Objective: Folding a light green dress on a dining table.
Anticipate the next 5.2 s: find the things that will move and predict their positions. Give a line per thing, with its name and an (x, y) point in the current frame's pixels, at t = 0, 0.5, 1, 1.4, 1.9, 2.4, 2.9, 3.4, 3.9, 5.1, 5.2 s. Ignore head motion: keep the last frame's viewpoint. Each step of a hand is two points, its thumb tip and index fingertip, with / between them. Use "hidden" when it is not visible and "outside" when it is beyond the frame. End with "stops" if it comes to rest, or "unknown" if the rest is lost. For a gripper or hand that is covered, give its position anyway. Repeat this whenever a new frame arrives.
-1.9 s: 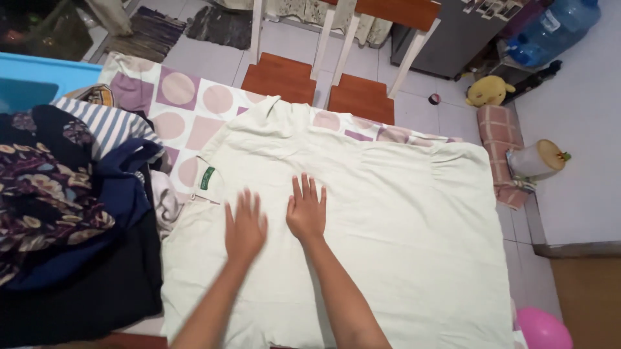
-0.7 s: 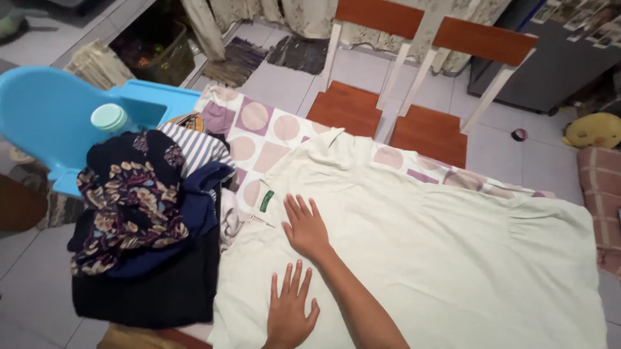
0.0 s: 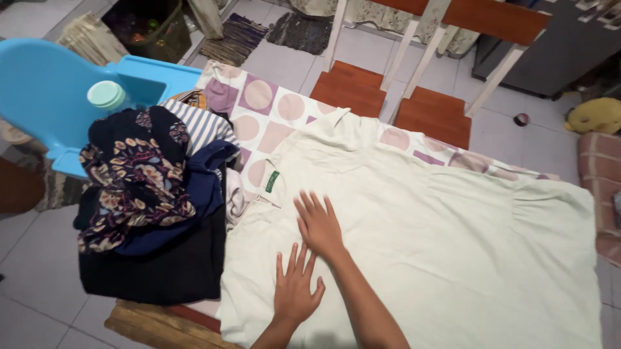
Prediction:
right hand: (299, 218)/(296, 198) (360, 163)/(365, 143) (348, 256)/(354, 232) (396, 172)/(406, 154) (366, 268)/(376, 246) (429, 184)/(448, 170) (426, 267)/(448, 253) (458, 203)/(479, 192) (454, 264)/(475, 249) (464, 233)/(502, 226) (392, 231)/(417, 213)

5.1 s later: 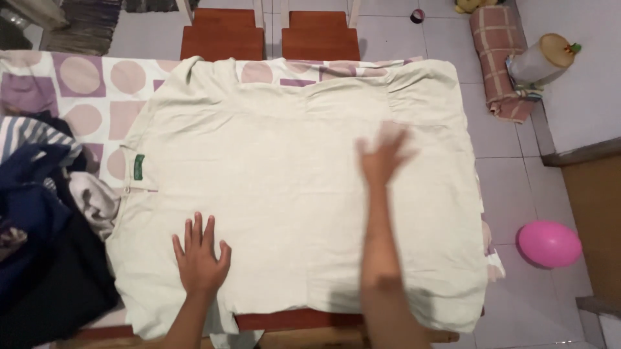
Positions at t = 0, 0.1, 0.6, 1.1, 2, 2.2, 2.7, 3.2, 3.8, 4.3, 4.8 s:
left hand: (223, 242)/(211, 216) (225, 243)/(213, 216) (224, 241)/(212, 216) (223, 236)/(211, 210) (221, 230)/(209, 204) (220, 229)/(208, 203) (217, 230)/(206, 206) (218, 233)/(207, 209) (222, 237)/(208, 211) (224, 245)/(210, 218) (227, 246)/(213, 218)
right hand: (356, 143)/(383, 123) (291, 167)/(305, 141) (383, 185)/(396, 166) (248, 238)/(251, 212) (299, 236)/(312, 212) (283, 252)/(287, 227) (418, 229)/(449, 218) (283, 235)/(288, 211) (313, 210)/(329, 190) (394, 186)/(405, 171) (288, 187)/(300, 167)

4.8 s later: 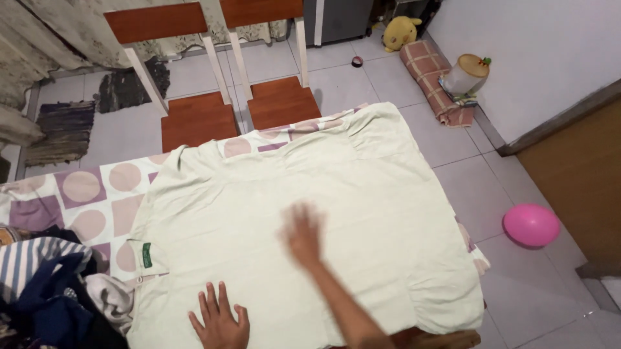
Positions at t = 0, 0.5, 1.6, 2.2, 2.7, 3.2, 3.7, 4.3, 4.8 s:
left hand: (237, 306)/(218, 283) (237, 306)/(218, 283) (237, 308)/(218, 286) (238, 309)/(217, 285) (238, 310)/(220, 286) (237, 311)/(218, 287) (237, 316)/(217, 292) (233, 315)/(213, 292) (234, 324)/(221, 302)
right hand: (282, 234)/(289, 214) (362, 189)/(372, 174) (287, 198)/(285, 180) (331, 182)/(350, 167) (246, 222)/(237, 206) (379, 170)/(393, 158) (232, 278)/(226, 255) (397, 230)/(412, 214) outside/(266, 331)

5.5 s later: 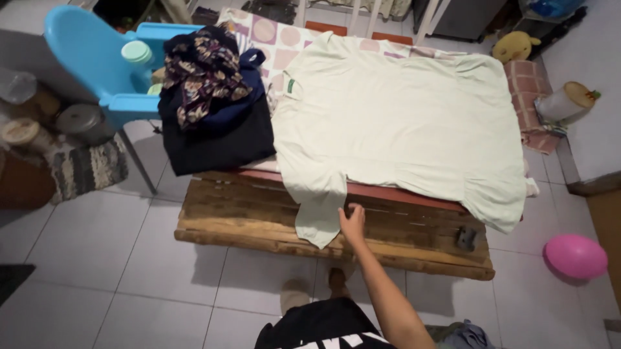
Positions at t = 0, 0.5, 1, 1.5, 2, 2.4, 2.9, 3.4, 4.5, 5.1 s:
light green dress: (398, 118) (396, 117) (399, 111) (400, 108) (395, 115) (392, 116) (404, 100) (393, 98) (390, 106) (398, 94)
left hand: (261, 302)/(259, 298) (269, 271)/(271, 275) (320, 232)/(317, 227) (321, 239)/(332, 243) (254, 207)/(260, 204) (262, 175)/(260, 177) (281, 98)/(266, 118) (328, 53)/(309, 54) (286, 113)/(276, 113) (279, 109)/(272, 113)
right hand: (339, 206)/(352, 201) (333, 218)/(335, 213) (335, 277)/(333, 273) (357, 277)/(349, 278) (476, 223)/(466, 224) (487, 219)/(479, 220) (519, 155)/(504, 149) (505, 113)/(491, 116) (484, 151)/(477, 149) (498, 146)/(503, 144)

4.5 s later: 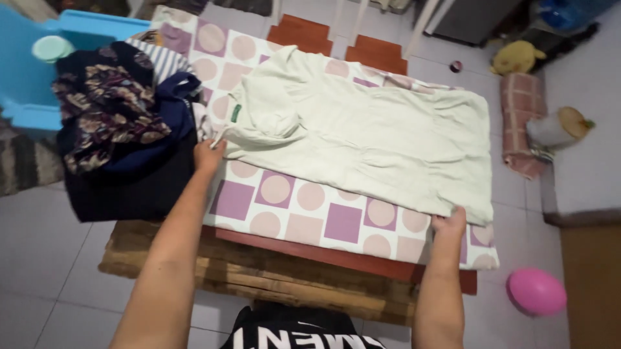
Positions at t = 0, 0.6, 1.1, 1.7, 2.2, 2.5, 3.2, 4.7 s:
light green dress: (354, 141) (361, 131) (354, 168) (344, 175) (344, 170) (348, 168) (355, 172) (355, 172)
left hand: (228, 140)/(217, 137) (214, 139)/(207, 141) (200, 187)/(193, 191) (188, 190)/(192, 179) (296, 175)/(309, 164) (303, 171)/(303, 170) (323, 191)/(321, 180) (348, 214)/(351, 190)
right hand: (457, 200)/(450, 195) (472, 201)/(477, 197) (457, 241)/(466, 236) (479, 253)/(487, 246) (431, 194)/(425, 178) (432, 190)/(430, 184) (393, 191)/(402, 173) (414, 187)/(434, 174)

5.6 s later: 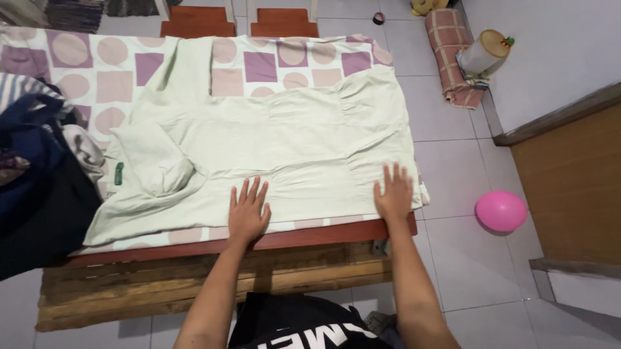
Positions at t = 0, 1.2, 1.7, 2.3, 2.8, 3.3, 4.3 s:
light green dress: (270, 160) (270, 160) (262, 159) (274, 158) (272, 160) (266, 161) (250, 159)
left hand: (267, 203)/(266, 180) (186, 234)/(182, 208) (115, 227)/(106, 210) (136, 207)/(124, 198) (127, 208)/(121, 206) (100, 206)/(104, 202) (98, 215)/(95, 209)
right hand: (374, 181)/(385, 162) (267, 197)/(266, 176) (261, 199)/(265, 177) (202, 230)/(193, 208) (182, 248)/(172, 219) (103, 260)/(85, 228) (103, 249)/(93, 218)

